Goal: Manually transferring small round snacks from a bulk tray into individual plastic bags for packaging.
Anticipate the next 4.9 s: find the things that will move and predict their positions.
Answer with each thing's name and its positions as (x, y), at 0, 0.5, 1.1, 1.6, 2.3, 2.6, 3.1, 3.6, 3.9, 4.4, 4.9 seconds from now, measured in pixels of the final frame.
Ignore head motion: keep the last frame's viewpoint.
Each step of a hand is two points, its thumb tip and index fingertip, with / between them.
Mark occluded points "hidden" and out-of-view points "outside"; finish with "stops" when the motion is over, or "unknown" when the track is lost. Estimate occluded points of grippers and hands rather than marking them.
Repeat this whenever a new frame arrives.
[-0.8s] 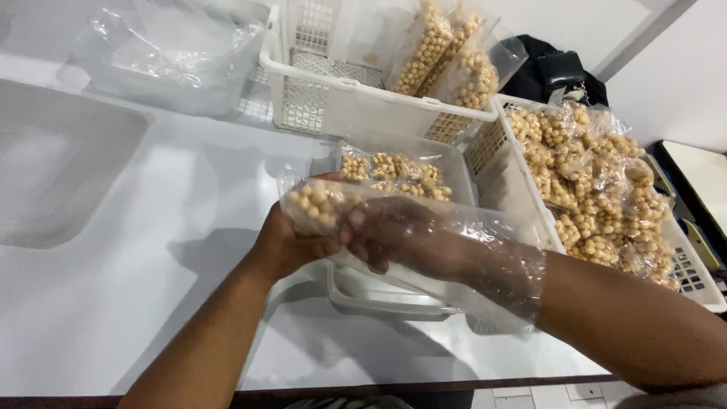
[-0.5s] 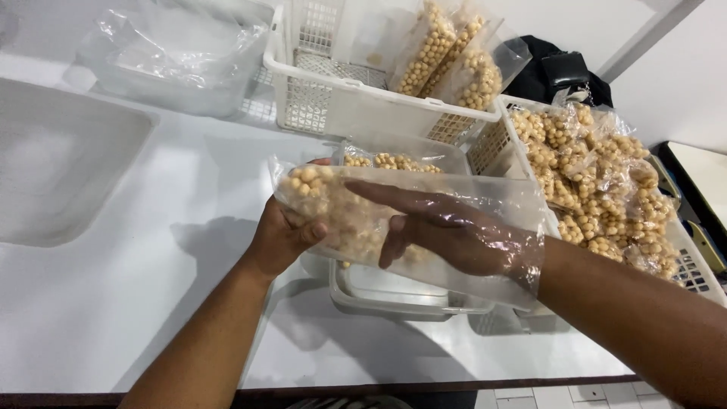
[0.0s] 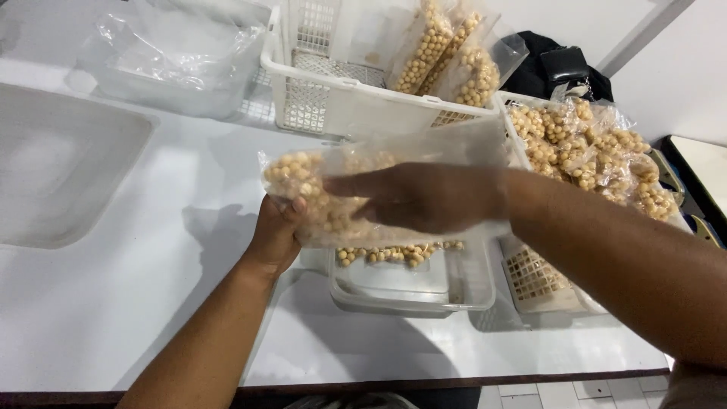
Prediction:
long clear plastic bag with snacks: (381, 193) (350, 158) (334, 136) (342, 139) (342, 144) (347, 143) (347, 146) stops
small packets of round snacks: (420, 251) (420, 251) (420, 251) (426, 246) (428, 249) (436, 257) (441, 264) (442, 246) (430, 247) stops
left hand: (307, 199)/(319, 173) (274, 173)/(299, 166) (247, 160)/(271, 150) (258, 162)/(280, 155) (261, 164)/(286, 156) (267, 165)/(290, 155) (271, 166)/(291, 155) stops
right hand: (368, 214)/(321, 186) (397, 166)/(346, 161) (448, 238)/(449, 226) (429, 241)/(418, 228) (438, 261)/(430, 256) (420, 261)/(406, 253) (455, 278)/(444, 258) (454, 251)/(448, 243) (437, 238)/(426, 231) (430, 251)/(424, 233) (438, 247)/(427, 229)

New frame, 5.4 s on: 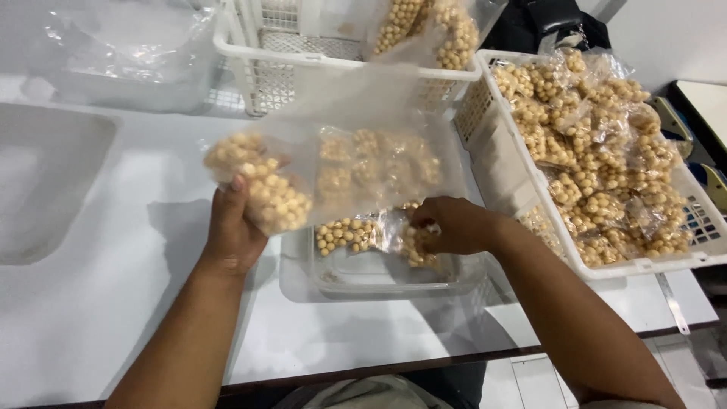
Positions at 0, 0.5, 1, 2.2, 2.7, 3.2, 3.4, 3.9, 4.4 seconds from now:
long clear plastic bag with snacks: (318, 150) (326, 157) (326, 159) (366, 196) (360, 188) (258, 132) (260, 122) (284, 134) (287, 137)
small packets of round snacks: (416, 243) (416, 258) (506, 182) (327, 210) (322, 211) (263, 168) (261, 167) (284, 177) (286, 178)
left hand: (239, 171)/(263, 148) (244, 174)/(267, 145) (243, 183)/(268, 149) (284, 204)/(296, 199) (277, 201)/(284, 172) (177, 159)/(198, 135) (175, 155)/(196, 133) (207, 159)/(220, 134) (209, 166)/(228, 138)
right hand: (423, 246)/(415, 228) (422, 270)/(405, 240) (504, 203)/(523, 158) (359, 242)/(339, 232) (363, 234)/(325, 211) (451, 130)/(440, 129) (393, 212)/(394, 208) (383, 219)/(388, 217) (392, 206)/(399, 212)

